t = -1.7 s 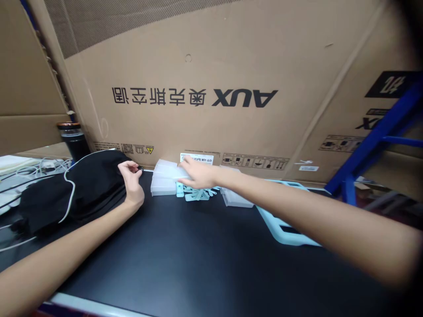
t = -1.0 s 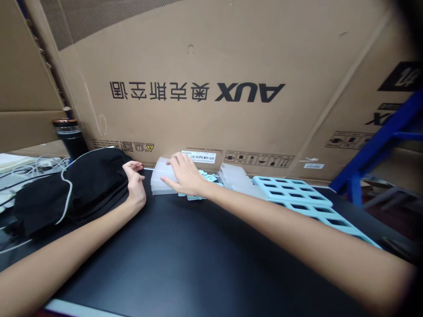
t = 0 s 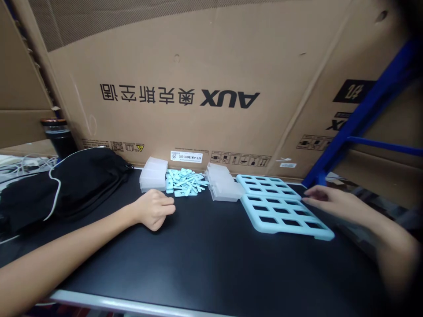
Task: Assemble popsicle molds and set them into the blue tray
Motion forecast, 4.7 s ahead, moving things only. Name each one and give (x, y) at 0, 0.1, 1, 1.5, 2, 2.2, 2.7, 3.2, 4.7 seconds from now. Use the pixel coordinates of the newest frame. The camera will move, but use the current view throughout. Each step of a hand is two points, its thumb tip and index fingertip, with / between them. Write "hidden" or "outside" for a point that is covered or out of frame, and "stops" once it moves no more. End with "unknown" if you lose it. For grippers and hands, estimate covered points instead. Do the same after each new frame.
stack of clear popsicle molds: (153, 176) (153, 176) (153, 176) (153, 176) (160, 177) (164, 177) (162, 174) (159, 173) (159, 178)
stack of clear popsicle molds: (223, 182) (223, 182) (223, 182) (223, 182) (219, 182) (215, 181) (203, 178) (199, 179) (204, 182)
pile of blue sticks and lids: (186, 182) (186, 182) (186, 182) (186, 182) (186, 182) (190, 186) (187, 192) (183, 192) (182, 187)
left hand: (163, 212)/(162, 217) (163, 212)/(163, 217) (162, 213)/(163, 216) (162, 191)/(162, 177) (165, 192)/(164, 165) (169, 190)/(170, 168) (190, 200)/(189, 181) (186, 207)/(178, 183) (194, 237)/(200, 221)
right hand: (302, 200)/(303, 199) (292, 199)/(293, 197) (290, 201)/(295, 206) (240, 195)/(247, 170) (217, 201)/(220, 172) (213, 200)/(214, 173) (196, 193)/(197, 176) (183, 187)/(190, 161) (203, 195)/(206, 180)

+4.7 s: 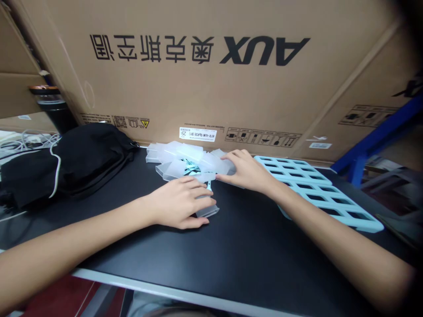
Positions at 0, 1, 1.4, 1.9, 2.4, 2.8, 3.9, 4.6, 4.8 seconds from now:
stack of clear popsicle molds: (219, 163) (233, 166) (233, 166) (228, 168) hidden hidden hidden hidden hidden
clear popsicle mold: (206, 209) (206, 193) (206, 235) (216, 229) (216, 221) (231, 211) (222, 195) (231, 218) (229, 215)
clear popsicle mold: hidden (239, 177) (242, 192) (249, 200) stops
light blue mold lid: hidden hidden hidden hidden hidden (205, 158) (229, 182) (239, 217) (238, 213)
left hand: (208, 223)/(215, 206) (210, 211)/(209, 187) (215, 262)/(219, 223) (227, 248)/(222, 217) (228, 241)/(224, 209) (244, 230)/(233, 202) (233, 192)/(227, 179) (241, 218)/(235, 210) (240, 216)/(234, 210)
right hand: (217, 177)/(220, 161) (241, 189)/(247, 180) (249, 204)/(253, 191) (223, 168)/(221, 170) (213, 161)/(205, 163) (212, 163)/(206, 165) (240, 187)/(232, 180) (232, 174)/(233, 179) (216, 162)/(209, 161)

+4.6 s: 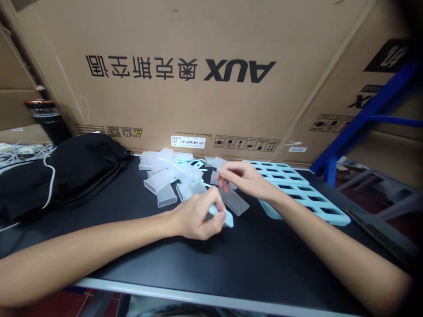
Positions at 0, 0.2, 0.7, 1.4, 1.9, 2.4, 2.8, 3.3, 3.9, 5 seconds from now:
clear popsicle mold: (215, 217) (214, 215) (226, 208) (221, 202) (227, 188) (248, 165) (257, 155) stops
clear popsicle mold: (235, 202) (235, 202) (235, 202) (235, 202) (235, 202) (235, 202) (240, 204) (234, 217) (239, 220) (222, 267)
light blue mold lid: (223, 216) (222, 212) (229, 200) (223, 189) (226, 173) (250, 155) (261, 146) (261, 148) (257, 148) (256, 149)
light blue popsicle stick: hidden hidden (196, 156) (225, 175) (232, 168) (254, 151) (265, 143) hidden hidden (259, 143)
left hand: (224, 216)/(219, 209) (223, 215)/(218, 209) (229, 217)/(228, 198) (227, 207)/(222, 187) (230, 207)/(224, 182) (228, 219)/(236, 209) (231, 224)/(238, 209) (230, 231)/(229, 217) (230, 232)/(242, 213) (220, 281)/(231, 256)
right hand: (216, 177)/(218, 182) (205, 167)/(199, 166) (207, 164)/(202, 162) (225, 194)/(222, 187) (236, 186)/(235, 176) unknown

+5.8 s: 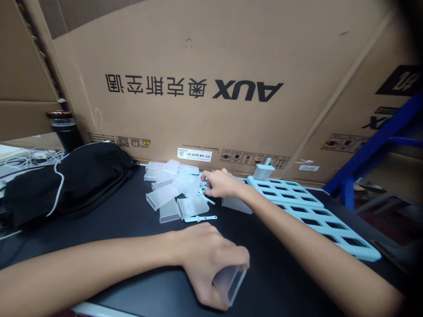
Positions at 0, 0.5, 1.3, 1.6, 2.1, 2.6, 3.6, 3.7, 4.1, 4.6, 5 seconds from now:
clear popsicle mold: (229, 282) (225, 255) (224, 227) (222, 224) (220, 237) (221, 237) (229, 278) (225, 260) (245, 242) (304, 269) (255, 237)
light blue mold lid: (205, 184) (208, 182) (228, 212) (228, 225) (229, 235) (231, 238) (237, 281) (236, 260) (251, 232) (278, 265) (266, 236)
light blue popsicle stick: hidden hidden hidden hidden hidden hidden (202, 193) (203, 195) (247, 172) (240, 181) (266, 181)
left hand: (228, 300)/(237, 271) (225, 277)/(232, 248) (247, 250)/(221, 214) (248, 252)/(227, 210) (244, 254)/(241, 229) (239, 261)/(228, 230) (247, 309)/(245, 274) (249, 293)/(246, 260) (235, 239)/(250, 220) (294, 309)/(279, 252) (281, 261)/(258, 218)
right hand: (207, 192)/(203, 183) (215, 187)/(207, 181) (233, 223)/(241, 225) (237, 235)/(241, 237) (241, 242)/(228, 235) (245, 240)/(230, 242) (215, 201)/(207, 195) (215, 201)/(209, 196) (246, 195)/(243, 191) (239, 205)/(241, 198) (262, 204)/(264, 196)

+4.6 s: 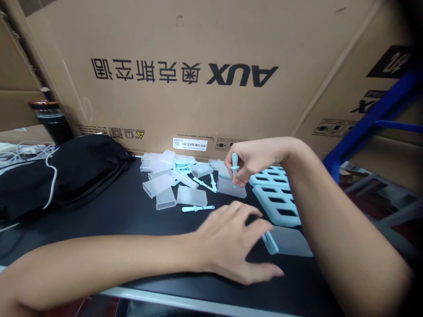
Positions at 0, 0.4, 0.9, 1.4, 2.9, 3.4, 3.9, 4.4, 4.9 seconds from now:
clear popsicle mold: (291, 241) (248, 218) (245, 213) (245, 214) (233, 211) (233, 212) (233, 215) (234, 213) (233, 219)
light blue mold lid: (268, 240) (258, 216) (256, 203) (256, 203) (252, 187) (242, 198) (236, 209) (237, 206) (237, 210)
light blue popsicle stick: (235, 166) (258, 165) (252, 165) (253, 172) (269, 174) (258, 185) (252, 196) (266, 187) (256, 187)
left hand: (280, 274)/(269, 229) (271, 237)/(251, 200) (250, 223)/(246, 210) (248, 226)/(251, 204) (240, 225)/(229, 200) (240, 224)/(227, 204) (242, 225)/(228, 211) (242, 224)/(226, 210) (235, 223)/(224, 211)
right hand: (233, 189)/(235, 182) (254, 186)/(257, 180) (252, 185)/(250, 179) (258, 182)/(259, 186) (252, 189)/(250, 184) (241, 193)/(253, 202) (240, 205)/(253, 218) (268, 168)/(242, 180) (255, 183)/(243, 194)

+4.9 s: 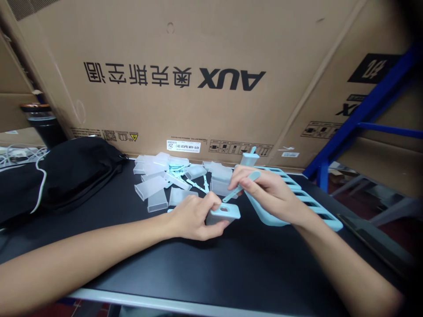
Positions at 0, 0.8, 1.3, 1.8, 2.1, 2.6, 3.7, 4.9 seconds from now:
clear popsicle mold: (221, 218) (247, 185) (276, 171) (279, 171) (282, 168) (272, 165) (260, 164) hidden
light blue mold lid: (225, 210) (252, 173) (274, 160) (283, 161) (287, 160) (278, 156) (264, 156) hidden
light blue popsicle stick: (241, 187) (261, 170) (272, 153) (285, 155) (291, 154) (283, 151) (269, 150) hidden
left hand: (224, 223)/(213, 211) (224, 214)/(224, 200) (227, 225)/(220, 218) (227, 225)/(220, 218) (224, 223)/(219, 218) (221, 222)/(218, 218) (220, 221)/(217, 218) (212, 226)/(212, 222)
right hand: (239, 183)/(229, 194) (258, 182)/(248, 175) (279, 162)/(273, 159) (271, 169)/(286, 160) (273, 168)/(291, 158) (265, 166)/(280, 154) (255, 167)/(268, 160) unknown

